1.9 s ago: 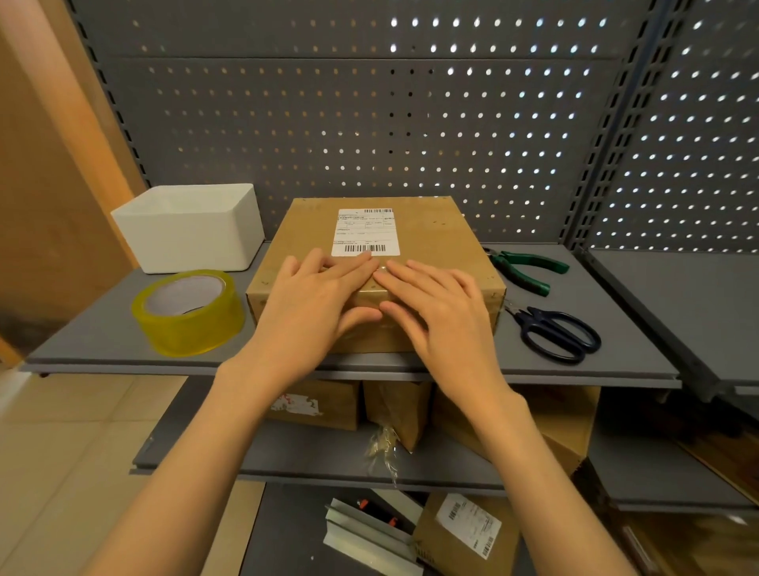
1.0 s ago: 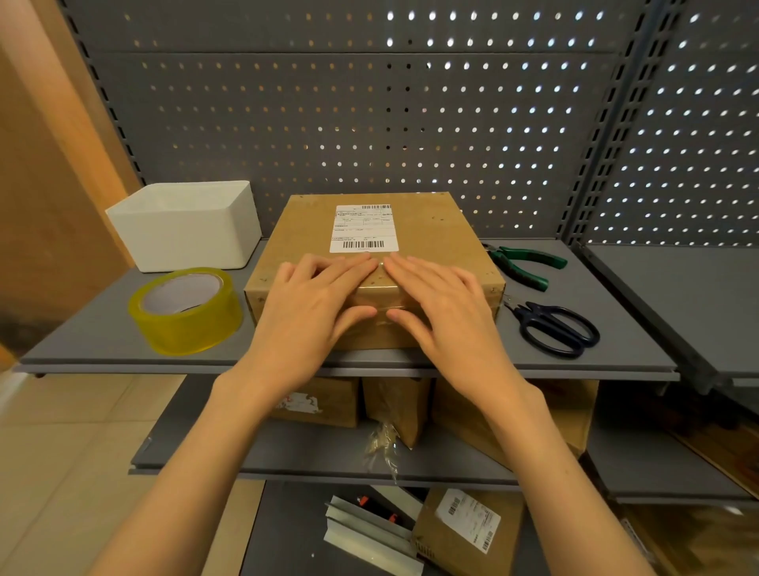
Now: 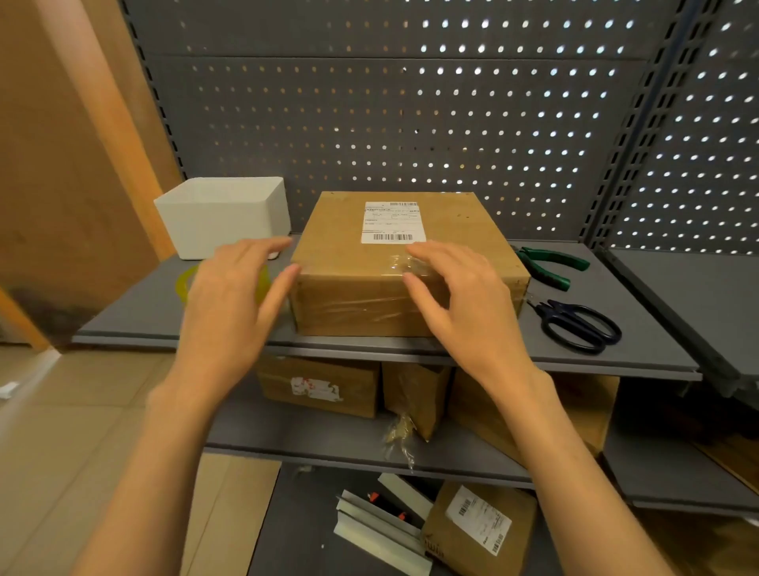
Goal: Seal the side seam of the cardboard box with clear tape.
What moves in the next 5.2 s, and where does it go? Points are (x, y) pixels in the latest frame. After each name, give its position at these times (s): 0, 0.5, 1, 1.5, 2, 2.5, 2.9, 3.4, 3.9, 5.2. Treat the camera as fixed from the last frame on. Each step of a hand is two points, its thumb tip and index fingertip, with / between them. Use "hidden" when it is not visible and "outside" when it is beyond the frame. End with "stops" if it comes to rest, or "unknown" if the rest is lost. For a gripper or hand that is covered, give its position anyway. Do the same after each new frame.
yellowish clear tape roll: (221, 289) (221, 289) (224, 288) (206, 210) (435, 315) (548, 352) (544, 348) (511, 362) (535, 379) (517, 414)
left hand: (296, 269)/(288, 242) (220, 306)/(208, 288) (257, 296)/(244, 291) (238, 213)/(224, 233) (475, 308)/(471, 322) (583, 348)/(582, 346) (595, 348)/(570, 344) (556, 363)/(542, 363) (576, 367)/(560, 377) (551, 380)/(537, 375)
right hand: (408, 274)/(409, 242) (304, 266)/(311, 261) (298, 262)/(304, 258) (287, 223)/(283, 212) (470, 270)/(444, 222) (575, 311)/(566, 290) (567, 316)/(552, 283) (541, 332)/(524, 299) (549, 323)/(537, 316) (524, 317)/(524, 323)

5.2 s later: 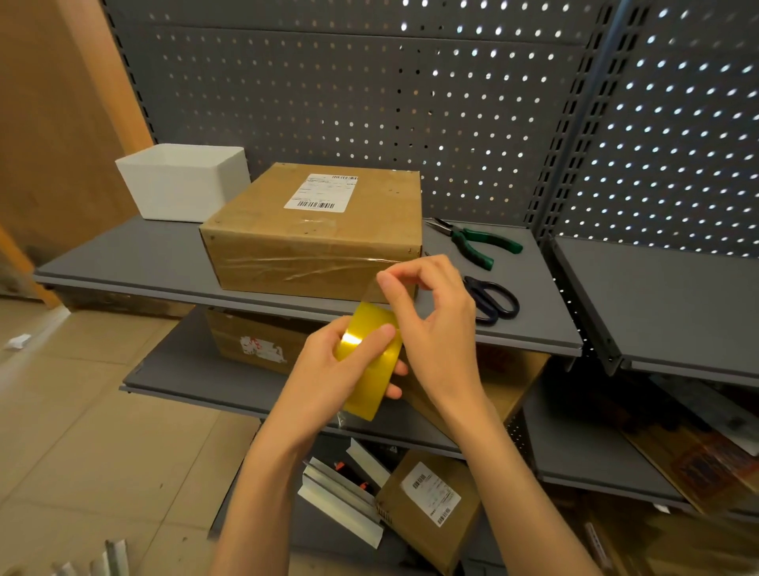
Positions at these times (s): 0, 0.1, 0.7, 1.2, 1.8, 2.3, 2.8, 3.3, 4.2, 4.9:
yellowish clear tape roll: (369, 360) (367, 361) (371, 353) (397, 311) (401, 291) (397, 290) (396, 292) (393, 292) (385, 326) (383, 333)
left hand: (392, 329)/(399, 330) (393, 335)/(397, 332) (394, 310)/(402, 323) (421, 261)/(422, 271) (426, 242)/(420, 260) (419, 240)/(419, 262) (417, 244)/(418, 258) (414, 251)/(411, 262) (397, 269)/(404, 298) (391, 269)/(358, 277)
right hand: (384, 275)/(383, 280) (381, 277)/(378, 281) (382, 242)/(380, 245) (399, 200)/(400, 208) (387, 203)/(388, 209) (385, 216)/(385, 216) (416, 181)/(399, 186) (405, 227)/(370, 222) (397, 230)/(372, 221) (394, 227)/(370, 220)

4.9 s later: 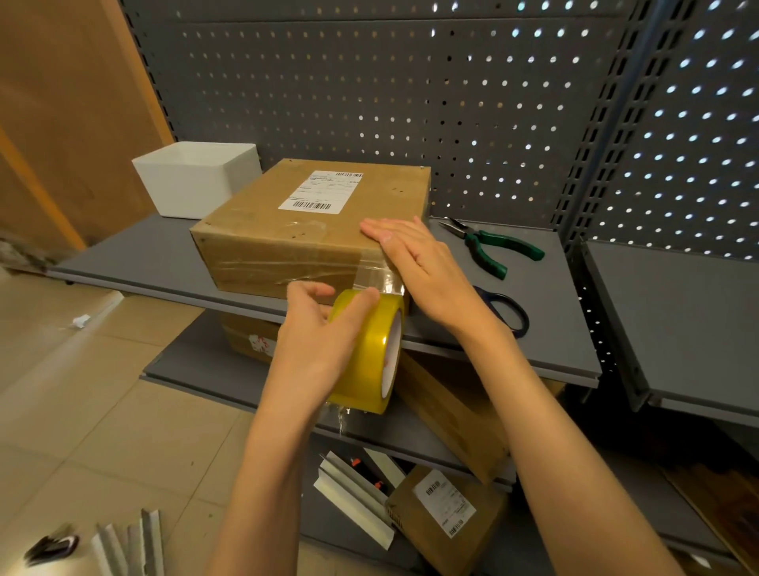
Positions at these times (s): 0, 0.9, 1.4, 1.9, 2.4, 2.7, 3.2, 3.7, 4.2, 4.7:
dark blue scissors: (495, 308) (495, 308) (495, 308) (495, 308) (495, 308) (471, 305) (481, 276) (533, 330) (554, 359) (483, 341)
left hand: (373, 281)/(340, 287) (362, 267)/(359, 273) (369, 268)/(365, 275) (373, 268)/(374, 275) (371, 269)/(374, 269) (370, 266)/(371, 272) (365, 261)/(347, 282) (365, 262)/(331, 284) (362, 265)/(340, 301) (361, 267)/(341, 305)
right hand: (386, 232)/(362, 224) (383, 231)/(360, 221) (384, 231)/(361, 221) (383, 231)/(362, 222) (466, 278)/(475, 271) (467, 298)/(496, 288) (458, 288)/(484, 276) (478, 336)/(502, 306) (493, 363)/(509, 332) (442, 339)/(458, 324)

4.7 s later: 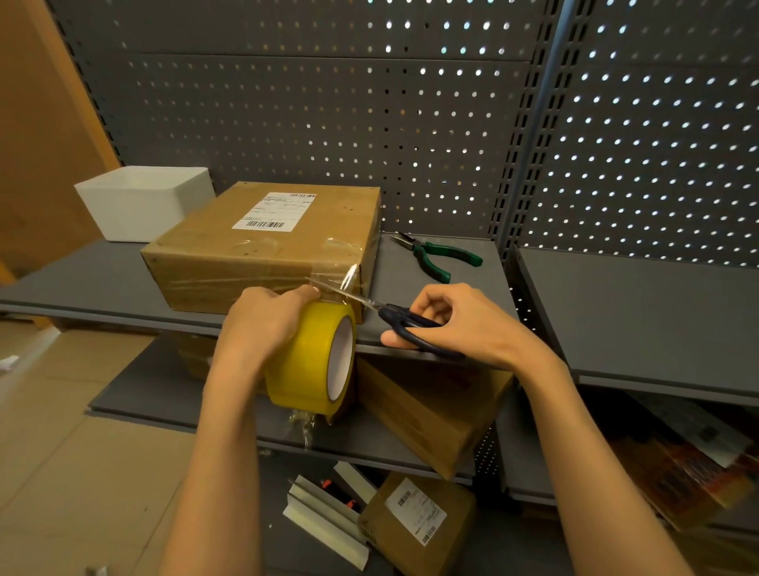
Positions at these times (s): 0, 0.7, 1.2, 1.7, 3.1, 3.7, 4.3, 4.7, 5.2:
yellowish clear tape roll: (311, 357) (312, 358) (311, 360) (309, 366) (127, 296) (60, 268) (111, 277) stops
dark blue scissors: (398, 318) (400, 318) (400, 322) (403, 337) (237, 318) (201, 260) (220, 232) (374, 211) (432, 295)
left hand: (314, 279)/(298, 315) (317, 282)/(298, 311) (316, 282)/(296, 315) (315, 291)/(300, 323) (134, 266)/(131, 273) (93, 260)/(87, 260) (139, 272)/(129, 269) (150, 222)/(147, 221) (275, 229)/(270, 229)
right hand: (388, 336)/(405, 325) (387, 337)/(412, 328) (386, 343)/(410, 334) (393, 356)/(410, 353) (214, 341)/(252, 333) (187, 287)/(210, 275) (211, 254)/(221, 240) (350, 220)/(372, 215) (422, 295)/(443, 294)

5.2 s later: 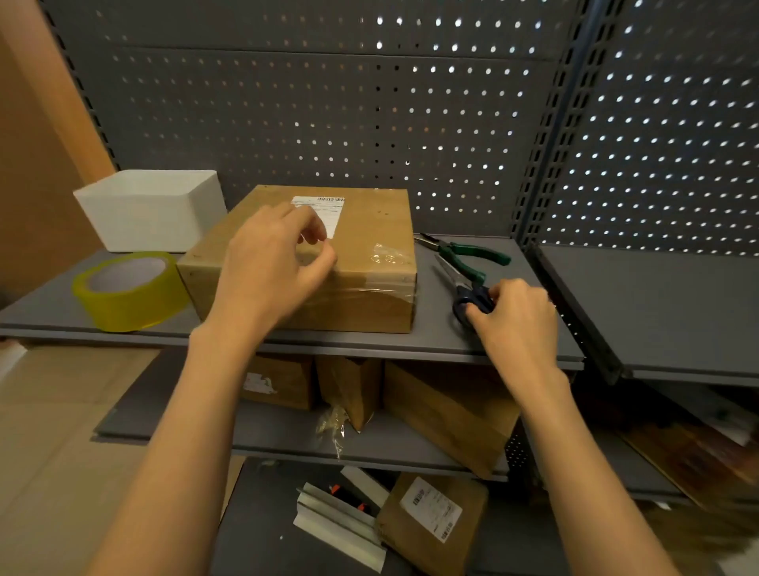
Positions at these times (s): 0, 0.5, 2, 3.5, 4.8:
dark blue scissors: (472, 297) (491, 318) stops
square cardboard box with shipping label: (307, 252) (307, 252) (307, 252) (307, 239) (282, 156)
left hand: (330, 237)/(323, 237) (383, 259)/(392, 237) (395, 286)/(399, 239) (184, 242)/(201, 242) (174, 271)/(192, 254)
right hand: (469, 298)/(488, 296) (408, 245)/(403, 218) (395, 282)/(397, 241) (397, 254)/(397, 258) (483, 205)/(474, 200)

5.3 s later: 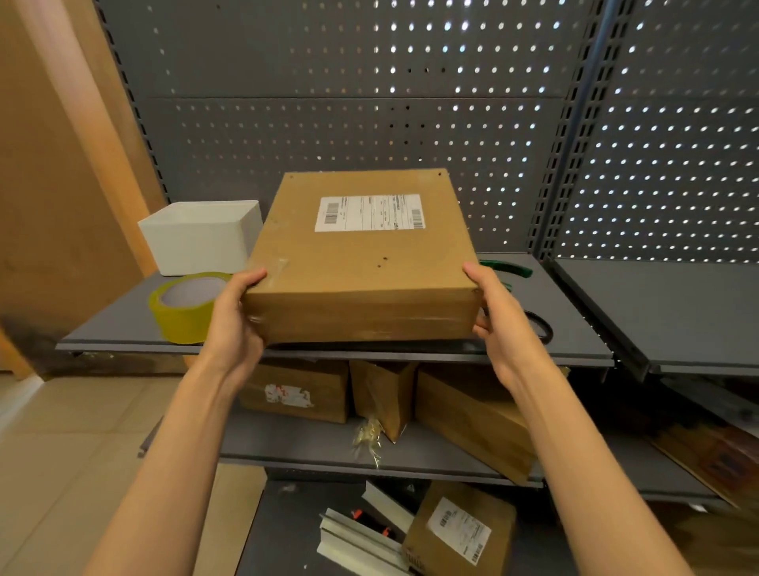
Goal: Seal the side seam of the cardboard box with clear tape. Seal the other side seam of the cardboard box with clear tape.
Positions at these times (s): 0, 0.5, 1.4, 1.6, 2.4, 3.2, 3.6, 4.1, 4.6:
yellowish clear tape roll: (196, 308) (196, 308) (196, 308) (196, 308) (195, 305) (280, 230) (371, 257) (377, 268) (365, 267)
square cardboard box with shipping label: (365, 252) (363, 268) stops
left hand: (265, 267)/(284, 263) (279, 260)/(292, 271) (244, 261)/(229, 256) (207, 295)/(195, 288) (217, 317)/(207, 303) (301, 222)/(294, 237) (389, 252)/(389, 247) (405, 259)/(392, 243) (392, 244)/(386, 246)
right hand: (466, 262)/(458, 262) (446, 265)/(447, 276) (432, 248)/(444, 230) (369, 263)/(371, 244) (227, 263)/(233, 254) (341, 209)/(340, 200) (372, 228)/(355, 201) (376, 224)/(370, 222) (373, 209)/(368, 209)

